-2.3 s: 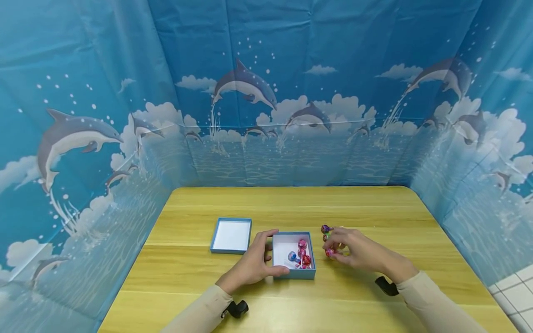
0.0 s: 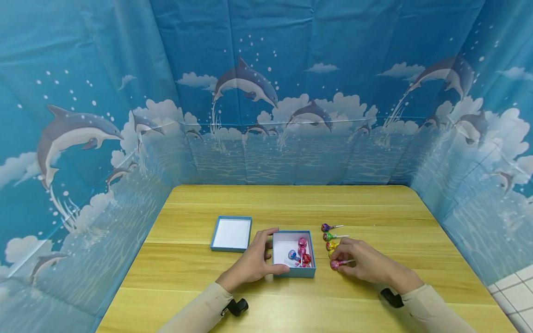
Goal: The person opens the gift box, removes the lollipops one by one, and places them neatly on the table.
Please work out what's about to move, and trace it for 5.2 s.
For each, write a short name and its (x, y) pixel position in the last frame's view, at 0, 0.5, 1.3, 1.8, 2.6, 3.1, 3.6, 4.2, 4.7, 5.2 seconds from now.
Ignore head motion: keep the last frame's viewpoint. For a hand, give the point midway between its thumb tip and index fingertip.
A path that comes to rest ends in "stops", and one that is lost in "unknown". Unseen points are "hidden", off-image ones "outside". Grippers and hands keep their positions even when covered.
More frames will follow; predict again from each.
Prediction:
pink lollipop: (302, 240) (302, 240) (302, 240) (302, 240) (302, 244) (300, 243) (301, 238) (318, 230) (337, 227) (350, 225)
right hand: (341, 267) (342, 266) (331, 254) (313, 247) (308, 246) (308, 238) (318, 234) (337, 227) (357, 225) (368, 222)

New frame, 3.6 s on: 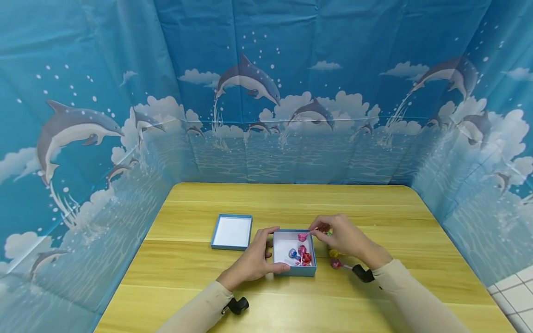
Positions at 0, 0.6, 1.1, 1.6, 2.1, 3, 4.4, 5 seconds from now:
pink lollipop: (302, 237) (319, 229) (338, 226) (351, 225) (352, 225) (353, 225) hidden (354, 225)
right hand: (319, 233) (338, 227) (358, 224) (369, 222) (372, 224) (373, 227) (342, 228) (314, 239)

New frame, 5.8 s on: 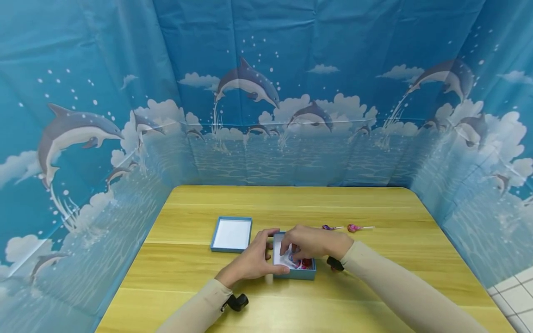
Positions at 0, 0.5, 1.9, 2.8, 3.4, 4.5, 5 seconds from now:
blue lollipop: (292, 254) (291, 253) (287, 241) (295, 228) (309, 224) (343, 223) (354, 226)
right hand: (294, 258) (297, 259) (294, 243) (301, 231) (314, 225) (347, 224) (360, 227)

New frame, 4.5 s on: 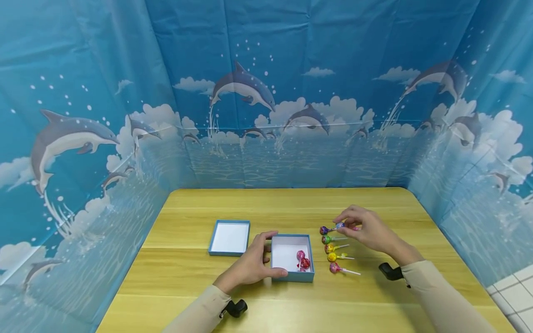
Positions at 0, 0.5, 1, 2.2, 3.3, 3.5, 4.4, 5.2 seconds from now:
blue lollipop: (340, 226) (352, 229) (355, 234) stops
right hand: (344, 227) (357, 230) (360, 234) (359, 237) (351, 235) (344, 236) (308, 253) (301, 264)

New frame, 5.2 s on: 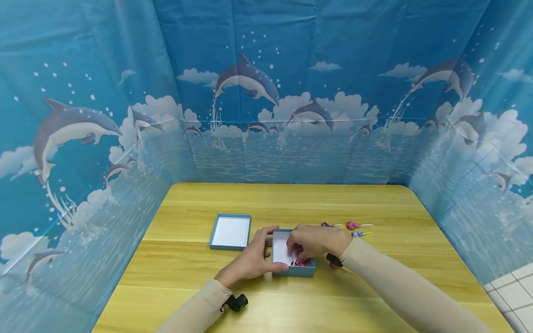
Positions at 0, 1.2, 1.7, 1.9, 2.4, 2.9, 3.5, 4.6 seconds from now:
pink lollipop: (298, 252) (296, 250) (301, 239) (304, 238) (311, 237) (324, 235) (347, 231) (363, 238)
right hand: (302, 259) (301, 252) (305, 243) (307, 241) (314, 239) (326, 236) (351, 232) (368, 241)

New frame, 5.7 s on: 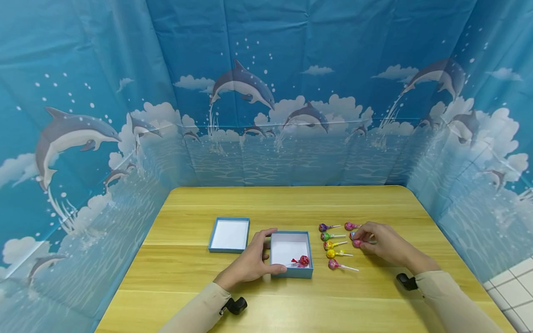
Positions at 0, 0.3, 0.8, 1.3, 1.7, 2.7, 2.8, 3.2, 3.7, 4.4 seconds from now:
right hand: (363, 243) (363, 242) (362, 241) (362, 242) (361, 240) (339, 236) (336, 237) (323, 240) (308, 247) (299, 261)

